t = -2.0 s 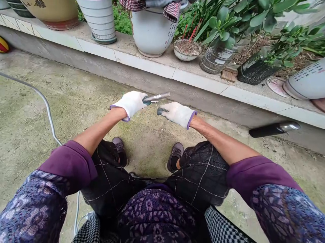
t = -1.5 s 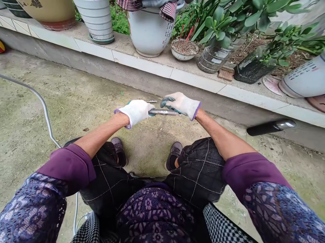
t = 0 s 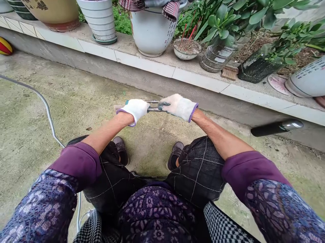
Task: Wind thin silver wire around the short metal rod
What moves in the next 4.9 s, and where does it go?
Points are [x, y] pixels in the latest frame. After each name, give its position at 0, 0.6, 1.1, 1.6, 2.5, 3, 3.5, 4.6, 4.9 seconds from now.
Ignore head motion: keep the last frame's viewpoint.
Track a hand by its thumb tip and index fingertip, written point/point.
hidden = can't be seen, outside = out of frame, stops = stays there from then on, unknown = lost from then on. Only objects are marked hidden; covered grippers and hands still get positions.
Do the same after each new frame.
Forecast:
short metal rod: [148, 109] [142, 81] [158, 100] [150, 114] [144, 103] [153, 102] [151, 114] [160, 123] [152, 88]
thin silver wire: hidden [148, 96] [165, 99] [160, 113] [153, 103] [162, 100] [160, 115] [169, 122] [158, 95]
left hand: [145, 111]/[145, 111] [144, 91]/[143, 92] [157, 107]/[155, 105] [146, 115]/[145, 115] [141, 107]/[140, 108] [152, 107]/[150, 107] [145, 115]/[145, 114] [153, 123]/[155, 123] [157, 100]/[154, 102]

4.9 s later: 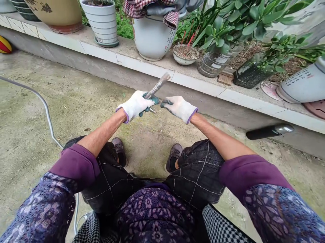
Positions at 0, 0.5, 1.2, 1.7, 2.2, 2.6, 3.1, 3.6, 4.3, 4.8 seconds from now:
short metal rod: [153, 90] [147, 108] [149, 114] [151, 89] [157, 99] [150, 110] [146, 79] [160, 102] [157, 93] [156, 112]
thin silver wire: [159, 97] [154, 108] [157, 114] [154, 96] [166, 96] [160, 95] [152, 94] [157, 92] [164, 90] [163, 106]
left hand: [158, 102]/[155, 104] [142, 110]/[142, 110] [143, 114]/[143, 114] [150, 100]/[148, 100] [159, 110]/[156, 110] [147, 111]/[146, 112] [151, 92]/[150, 93] [160, 111]/[159, 110] [158, 103]/[156, 103] [150, 115]/[150, 115]
right hand: [164, 104]/[164, 108] [160, 107]/[159, 110] [160, 112]/[160, 114] [156, 105]/[157, 109] [166, 100]/[164, 101] [159, 112]/[158, 115] [158, 108]/[158, 111] unknown

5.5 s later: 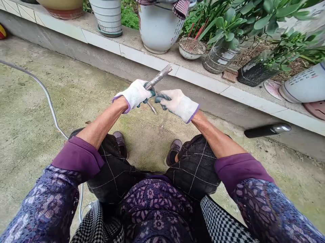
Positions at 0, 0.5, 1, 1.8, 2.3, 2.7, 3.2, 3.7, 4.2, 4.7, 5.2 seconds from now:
short metal rod: [153, 82] [163, 94] [158, 108] [162, 93] [161, 110] [152, 71] [162, 94] [159, 105] [153, 90] [154, 78] [153, 77]
thin silver wire: [155, 90] [170, 92] [166, 101] [170, 90] [169, 109] [156, 89] [169, 92] [166, 100] [161, 94] [157, 92] [166, 87]
left hand: [153, 93]/[152, 94] [161, 105]/[162, 105] [153, 110]/[154, 109] [159, 104]/[160, 103] [156, 111]/[157, 112] [153, 85]/[152, 84] [159, 104]/[160, 103] [155, 109]/[154, 109] [150, 94]/[150, 95] [155, 92]/[155, 91] unknown
right hand: [159, 100]/[160, 105] [172, 94]/[170, 97] [172, 96]/[171, 100] [170, 95]/[167, 98] [172, 96]/[170, 99] [162, 100]/[161, 104] [175, 90]/[172, 93] [174, 97]/[171, 100] [163, 104]/[159, 107] [162, 104]/[159, 107] [170, 97]/[169, 98]

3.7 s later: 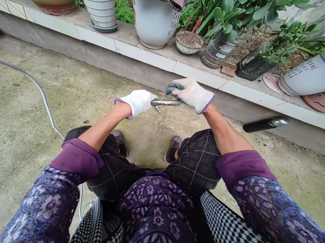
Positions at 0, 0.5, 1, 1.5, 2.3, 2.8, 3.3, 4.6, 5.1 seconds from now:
short metal rod: [156, 103] [149, 87] [150, 74] [149, 73] [147, 71] [155, 93] [161, 110] [151, 105] [151, 83]
thin silver wire: [163, 97] [157, 90] [153, 89] [163, 83] [152, 87] [167, 83] [168, 100] [162, 105] [157, 83]
left hand: [152, 106]/[152, 107] [147, 91]/[147, 92] [152, 88]/[151, 88] unknown
right hand: [171, 94]/[168, 96] [160, 101]/[156, 104] [159, 101]/[156, 104] [167, 93]/[166, 95] [158, 101]/[158, 105] [167, 92]/[167, 95] [174, 90]/[172, 94] [164, 99]/[166, 104] [163, 102]/[163, 106]

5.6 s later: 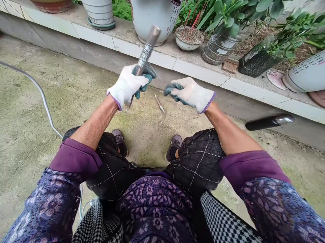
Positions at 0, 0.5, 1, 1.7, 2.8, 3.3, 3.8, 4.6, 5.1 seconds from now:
short metal rod: [143, 62] [159, 84] [157, 99] hidden [108, 51] [151, 87] [153, 83] [157, 101] [171, 87]
thin silver wire: [156, 88] [167, 81] [163, 99] [165, 82] [147, 72] [160, 83] [158, 76] [164, 102] [176, 87]
left hand: [150, 79]/[152, 75] [157, 96]/[159, 93] [151, 101]/[153, 101] unknown
right hand: [169, 95]/[166, 99] [173, 92]/[171, 95] [170, 96]/[174, 101] [170, 93]/[167, 96] [171, 92]/[168, 94] [183, 100]/[178, 96] [165, 97]/[166, 101] [166, 112]/[166, 114] [176, 96]/[173, 99]

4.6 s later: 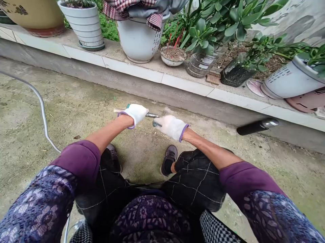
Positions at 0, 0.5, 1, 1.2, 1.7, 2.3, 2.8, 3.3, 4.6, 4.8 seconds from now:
short metal rod: [147, 115] [159, 102] [158, 116] [154, 114] [144, 103] [145, 102] [154, 116] [150, 122] [148, 100] [147, 96]
thin silver wire: [153, 117] [163, 102] [164, 116] [162, 115] [151, 104] [152, 102] [160, 115] [158, 123] [152, 99] [151, 99]
left hand: [144, 115]/[145, 117] [157, 107]/[157, 109] [151, 117]/[153, 118] [149, 116]/[150, 118] [140, 105]/[141, 107] [142, 111]/[146, 110] [151, 123]/[153, 123] [145, 122]/[147, 124] [148, 109]/[150, 110] [149, 108]/[152, 105]
right hand: [156, 126]/[157, 128] [164, 111]/[162, 113] [167, 109]/[167, 113] [168, 111]/[166, 114] [154, 116]/[155, 119] [156, 114]/[154, 117] [163, 111]/[160, 114] [161, 116]/[162, 119] [153, 112]/[152, 115] [154, 112]/[153, 115]

